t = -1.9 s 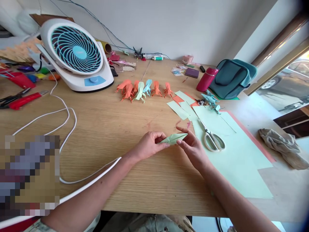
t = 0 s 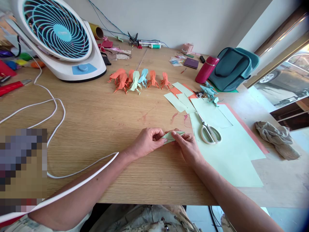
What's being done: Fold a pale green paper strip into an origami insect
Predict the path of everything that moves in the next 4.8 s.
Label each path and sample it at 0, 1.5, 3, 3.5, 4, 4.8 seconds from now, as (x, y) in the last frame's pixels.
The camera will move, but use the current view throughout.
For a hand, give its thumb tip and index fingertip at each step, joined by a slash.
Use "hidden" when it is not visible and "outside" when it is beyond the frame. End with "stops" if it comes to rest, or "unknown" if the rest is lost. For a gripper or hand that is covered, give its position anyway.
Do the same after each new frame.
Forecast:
pale green folded origami paper: (170, 136) (169, 134) (160, 145) (160, 147) (154, 147) (158, 147)
left hand: (168, 140)/(159, 143) (165, 137)/(160, 141) (157, 145)/(157, 145) (155, 151)/(157, 153) (153, 153)/(156, 154) (158, 150)/(157, 153)
right hand: (172, 132)/(170, 143) (167, 138)/(168, 125) (166, 152)/(158, 152) (167, 153)/(162, 156) (167, 154)/(165, 157) (174, 153)/(173, 155)

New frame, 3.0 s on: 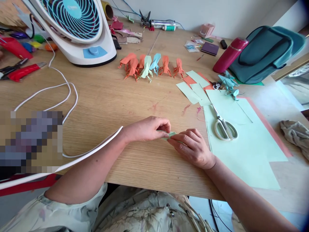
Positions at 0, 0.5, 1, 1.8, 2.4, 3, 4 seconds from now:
pale green folded origami paper: (170, 135) (169, 138) (164, 137) (167, 138) stops
left hand: (167, 136)/(167, 135) (164, 141)/(166, 143) (163, 143)/(165, 145) (167, 140)/(166, 144) (167, 143)/(167, 143) (169, 140)/(168, 142) (167, 139)/(167, 142)
right hand: (176, 143)/(168, 143) (177, 144)/(171, 146) (177, 145)/(174, 149) (184, 145)/(182, 147) (179, 144)/(180, 148) (187, 145)/(187, 146) (182, 142)/(183, 146)

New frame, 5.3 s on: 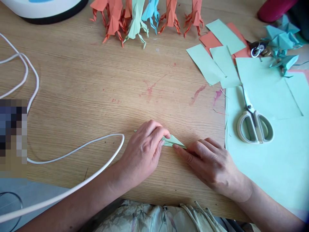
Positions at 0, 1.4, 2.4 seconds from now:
left hand: (161, 139)/(169, 140) (163, 142)/(165, 147) (162, 143)/(169, 141)
right hand: (189, 157)/(177, 149) (189, 158)/(173, 145) (188, 158)/(172, 146)

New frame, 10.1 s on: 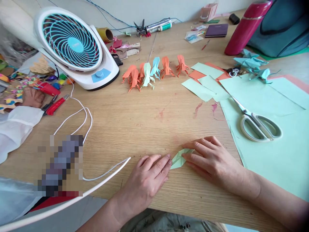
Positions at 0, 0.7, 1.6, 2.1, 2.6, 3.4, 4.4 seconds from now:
pale green folded origami paper: (178, 160) (177, 155) (173, 155) (173, 155) (174, 155) (173, 154) (176, 154)
left hand: (166, 175)/(174, 163) (171, 162)/(171, 162) (167, 163)/(169, 164) (163, 167)/(167, 162) (166, 159)/(168, 163) (163, 160)/(165, 163) (166, 158)/(163, 162)
right hand: (191, 158)/(186, 159) (190, 157)/(185, 158) (184, 158)/(183, 164) (183, 159)/(182, 165) (182, 158)/(186, 165) (178, 156)/(180, 161) (174, 153)/(179, 154)

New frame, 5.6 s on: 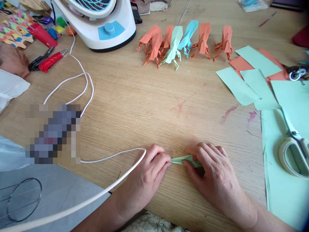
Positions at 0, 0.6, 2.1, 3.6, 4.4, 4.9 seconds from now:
left hand: (167, 162)/(170, 166) (168, 162)/(171, 166) (174, 165)/(182, 162) (185, 201)/(188, 166) (198, 202)/(189, 161) (197, 204)/(190, 159)
right hand: (188, 159)/(188, 159) (188, 159)/(188, 158) (188, 160)/(190, 165) (209, 181)/(196, 175) (207, 186)/(191, 175) (206, 186)/(197, 180)

